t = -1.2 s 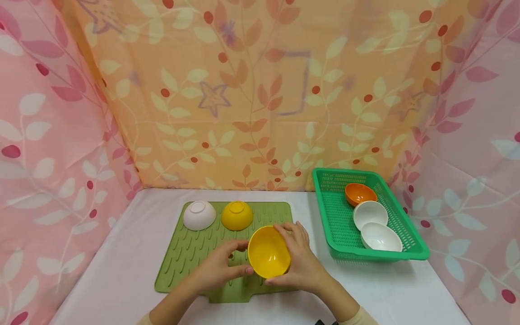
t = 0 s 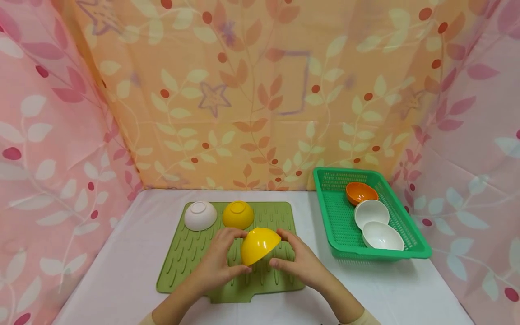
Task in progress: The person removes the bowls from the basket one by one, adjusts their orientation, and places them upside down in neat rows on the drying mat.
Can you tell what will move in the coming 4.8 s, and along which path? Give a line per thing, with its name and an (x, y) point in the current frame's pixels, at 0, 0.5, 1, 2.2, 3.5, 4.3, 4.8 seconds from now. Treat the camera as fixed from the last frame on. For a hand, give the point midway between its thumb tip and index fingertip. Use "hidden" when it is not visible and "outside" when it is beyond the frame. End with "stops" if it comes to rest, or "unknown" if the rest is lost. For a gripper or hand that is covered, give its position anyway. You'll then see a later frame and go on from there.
yellow bowl: (260, 246) (263, 250) (265, 245) (261, 244) (266, 222) (275, 211) (274, 214)
left hand: (249, 255) (252, 260) (252, 251) (250, 249) (257, 224) (267, 213) (266, 217)
right hand: (272, 245) (269, 250) (271, 245) (271, 244) (276, 225) (283, 213) (281, 215)

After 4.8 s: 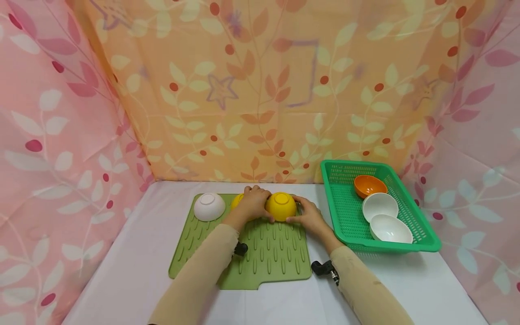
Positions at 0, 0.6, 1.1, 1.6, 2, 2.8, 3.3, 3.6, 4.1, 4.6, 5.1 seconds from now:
left hand: (273, 210) (271, 210) (282, 196) (283, 199) stops
right hand: (288, 208) (287, 209) (288, 210) (287, 210) (287, 209) (331, 216) (384, 222) (387, 228) (387, 231) (384, 230) (381, 229)

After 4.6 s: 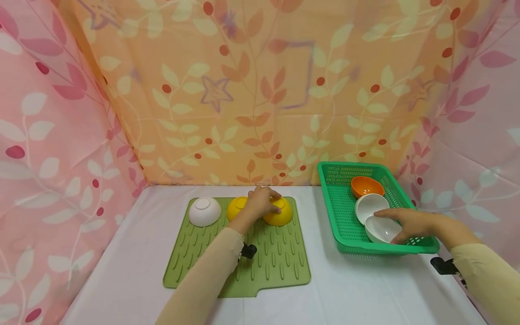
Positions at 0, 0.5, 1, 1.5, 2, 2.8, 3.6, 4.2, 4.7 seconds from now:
white bowl: (383, 229) (380, 229) (377, 222) (367, 209) (331, 219) (281, 267) (279, 268) (284, 262) (286, 257)
left hand: (281, 204) (281, 204) (281, 204) (280, 204) (280, 204) (280, 204) (278, 197) (269, 226) (263, 249)
right hand: (383, 232) (380, 231) (376, 222) (363, 209) (326, 222) (276, 270) (274, 273) (280, 266) (282, 261)

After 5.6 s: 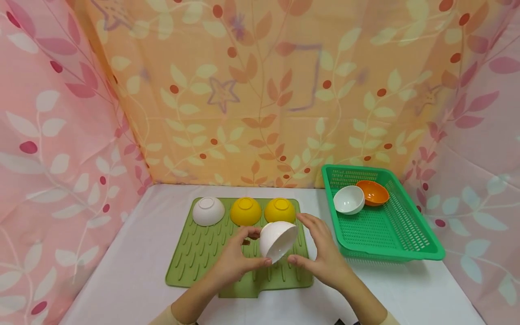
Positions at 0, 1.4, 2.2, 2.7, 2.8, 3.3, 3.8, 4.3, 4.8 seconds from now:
white bowl: (278, 241) (275, 240) (222, 221) (197, 238) (196, 241) (196, 246) stops
left hand: (268, 248) (265, 245) (212, 226) (186, 242) (184, 245) (185, 251) (185, 250) (190, 238) (191, 239)
right hand: (290, 239) (287, 242) (233, 223) (204, 240) (203, 243) (203, 248) stops

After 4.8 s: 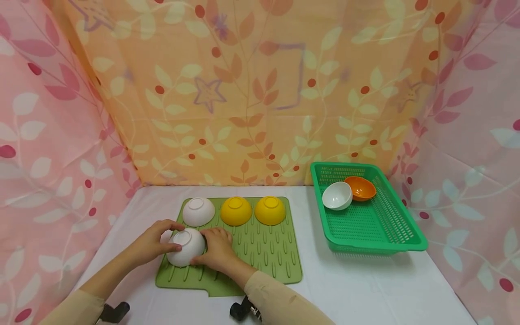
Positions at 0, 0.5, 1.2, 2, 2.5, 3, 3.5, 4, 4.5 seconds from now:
white bowl: (337, 196) (337, 196) (337, 196) (337, 196) (336, 196) (336, 196) (336, 197) (342, 179) (331, 180)
right hand: (192, 248) (203, 236) (265, 198) (324, 183) (334, 186) (339, 195) (339, 196) (345, 180) (335, 181)

